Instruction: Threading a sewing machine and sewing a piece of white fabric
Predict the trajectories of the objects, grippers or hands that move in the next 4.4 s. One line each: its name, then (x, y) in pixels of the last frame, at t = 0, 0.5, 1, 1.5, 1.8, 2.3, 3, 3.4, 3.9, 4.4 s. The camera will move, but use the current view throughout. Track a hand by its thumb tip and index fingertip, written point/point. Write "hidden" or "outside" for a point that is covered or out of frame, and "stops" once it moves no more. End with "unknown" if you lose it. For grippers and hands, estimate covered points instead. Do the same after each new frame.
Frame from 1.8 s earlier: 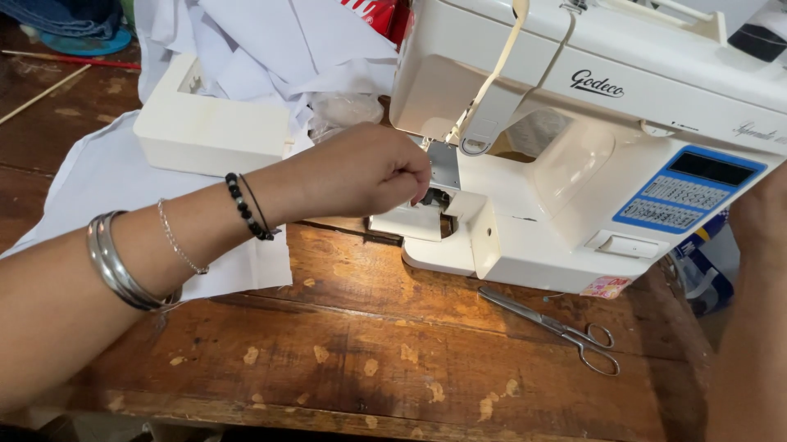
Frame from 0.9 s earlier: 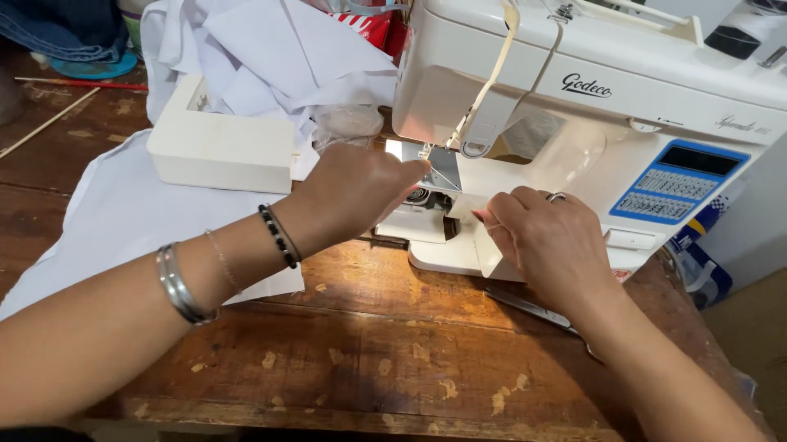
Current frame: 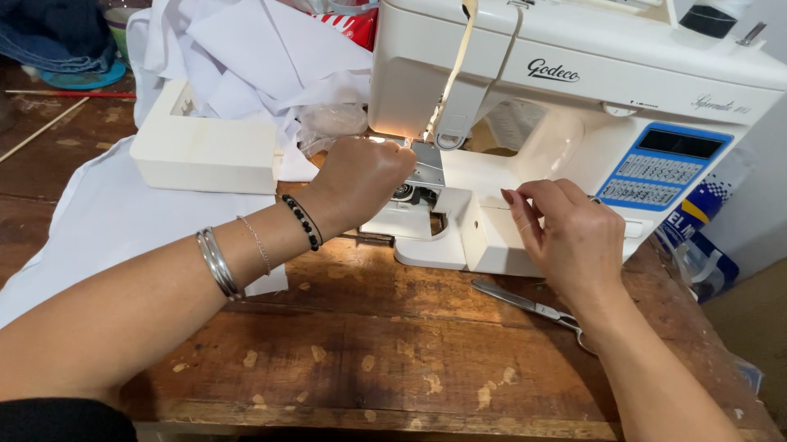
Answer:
white plastic extension table: (204, 147) (204, 147) (204, 147) (204, 147) (204, 147) (204, 147) (215, 149) (390, 218) (412, 219) (402, 227)
white sewing thread: (489, 206) (449, 211) (408, 211) (411, 203) (430, 177) hidden hidden hidden hidden hidden
hinged white bobbin cover: (400, 222) (400, 222) (400, 222) (400, 222) (397, 222) (405, 219) (398, 196) hidden hidden hidden
left hand: (385, 165)/(388, 180) (418, 190)/(416, 194) (436, 281)/(427, 290) (404, 237)/(407, 173) (384, 241)/(383, 191) (360, 211)/(360, 223) (193, 197)/(201, 120) (365, 276)/(386, 195) (400, 261)/(375, 165) (299, 157)/(302, 152)
right hand: (513, 192)/(521, 198) (473, 218)/(472, 216) (435, 279)/(431, 266) (476, 237)/(473, 226) (492, 153)/(510, 171) (500, 146)/(500, 159) (517, 227)/(500, 210) (500, 238)/(506, 205) (443, 265)/(456, 212) (465, 288)/(477, 221)

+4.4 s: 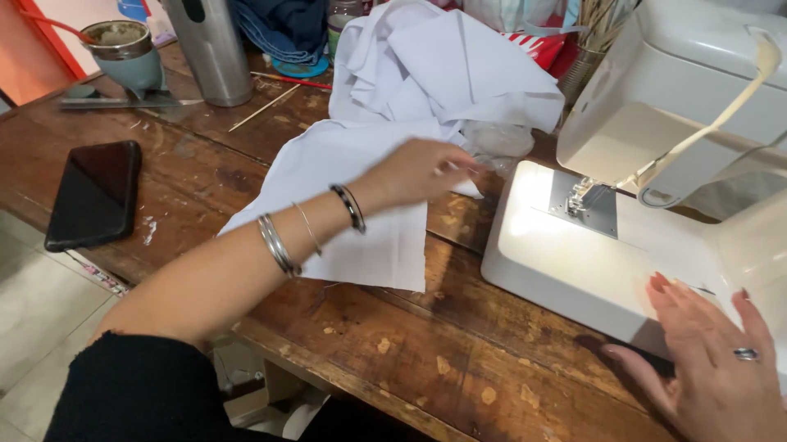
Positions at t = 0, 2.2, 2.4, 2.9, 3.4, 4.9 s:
flat white fabric piece: (332, 172) (376, 141) (344, 219) (320, 251) (325, 270) (336, 260)
right hand: (610, 351)/(653, 284) (518, 219)/(522, 201) (449, 331)/(443, 303) outside/(407, 388) (452, 412)/(449, 393) (436, 399)/(439, 382)

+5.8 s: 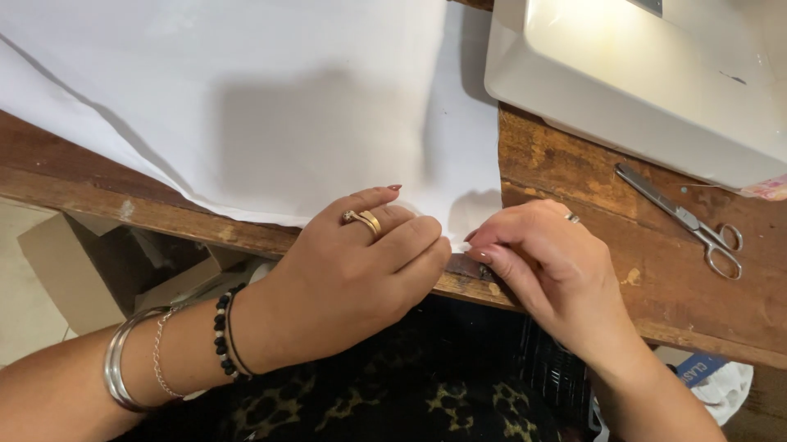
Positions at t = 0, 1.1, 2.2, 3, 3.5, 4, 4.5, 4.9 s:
flat white fabric piece: (271, 86) (286, 90) (268, 93) (252, 94) (241, 93) (247, 98) (251, 100) (256, 101)
left hand: (427, 244)/(436, 246) (419, 246)/(430, 247) (393, 241)/(381, 256) (406, 235)/(378, 237) (397, 233)/(375, 238) (386, 229)/(360, 237) (315, 237)/(339, 248) (466, 367)/(441, 258)
right hand: (481, 251)/(478, 246) (504, 254)/(503, 258) (466, 264)/(472, 252) (463, 258)/(454, 249) (439, 256)/(445, 249) (465, 257)/(474, 254) (465, 255)/(476, 253) (459, 258)/(475, 256)

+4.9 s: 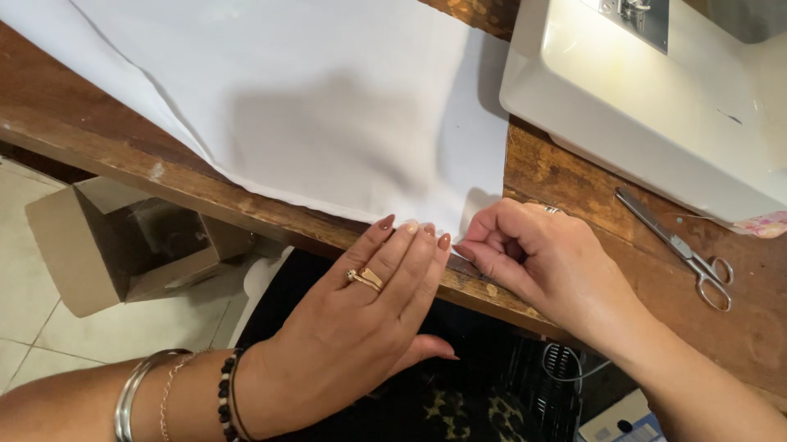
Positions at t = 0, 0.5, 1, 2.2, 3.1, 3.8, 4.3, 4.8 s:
flat white fabric piece: (295, 83) (303, 91) (301, 90) (287, 65) (316, 58) (323, 58) (332, 61) (322, 61)
left hand: (461, 356)/(449, 246) (455, 339)/(456, 237) (452, 337)/(456, 242) (366, 212)/(392, 208) (419, 210)/(416, 223) (458, 219)/(473, 211) (440, 216)/(447, 232) (443, 223)/(461, 220)
right hand: (464, 253)/(479, 253) (499, 271)/(502, 257) (483, 272)/(494, 268) (492, 262)/(493, 244) (452, 230)/(462, 221) (492, 238)/(488, 234) (523, 258)/(543, 249) (489, 246)/(485, 245)

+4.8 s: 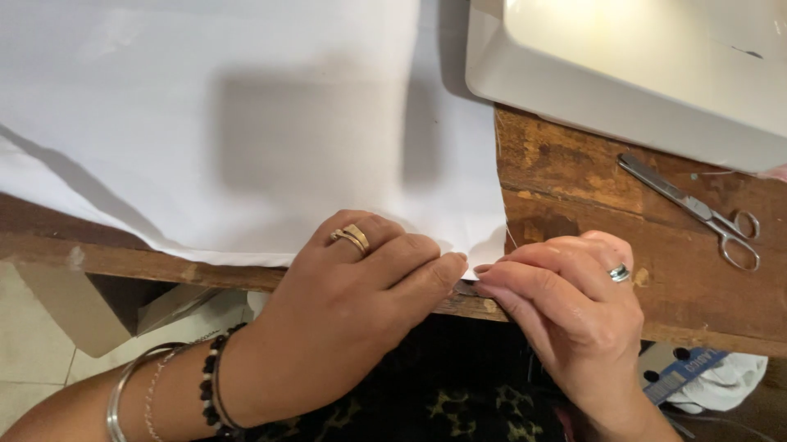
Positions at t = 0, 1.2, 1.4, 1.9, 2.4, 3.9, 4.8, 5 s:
flat white fabric piece: (246, 104) (223, 114) (221, 121) (259, 145) (268, 165) (261, 185) (244, 139) (241, 131)
left hand: (427, 274)/(449, 264) (382, 262)/(350, 263) (359, 279)/(351, 270) (473, 391)/(456, 294) (435, 353)/(469, 286) (404, 323)/(401, 289) (409, 322)/(429, 310) (413, 320)/(431, 307)
right hand: (487, 280)/(482, 277) (482, 303)/(427, 286) (484, 305)/(424, 285) (490, 298)/(480, 275) (502, 318)/(492, 292) (501, 305)/(509, 301) (493, 330)/(489, 318) (507, 325)/(490, 315)

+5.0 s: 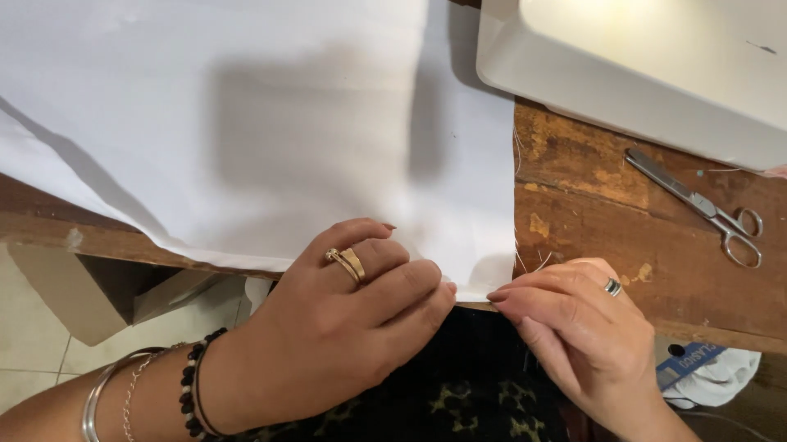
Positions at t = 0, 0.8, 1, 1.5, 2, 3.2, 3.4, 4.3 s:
flat white fabric piece: (258, 110) (287, 121) (290, 122) (299, 132) (311, 140) (301, 133) (296, 134) (309, 137)
left hand: (429, 301)/(445, 289) (465, 348)/(489, 287) (476, 340)/(479, 274) (464, 315)/(484, 273) (468, 297)/(500, 272) (470, 306)/(496, 271) (466, 304)/(499, 267) (470, 296)/(497, 267)
right hand: (516, 311)/(500, 300) (529, 290)/(525, 279) (529, 291)/(519, 283) (523, 303)/(504, 290) (554, 306)/(529, 294) (518, 280)/(535, 281) (531, 284)/(546, 274) (577, 269)/(544, 289)

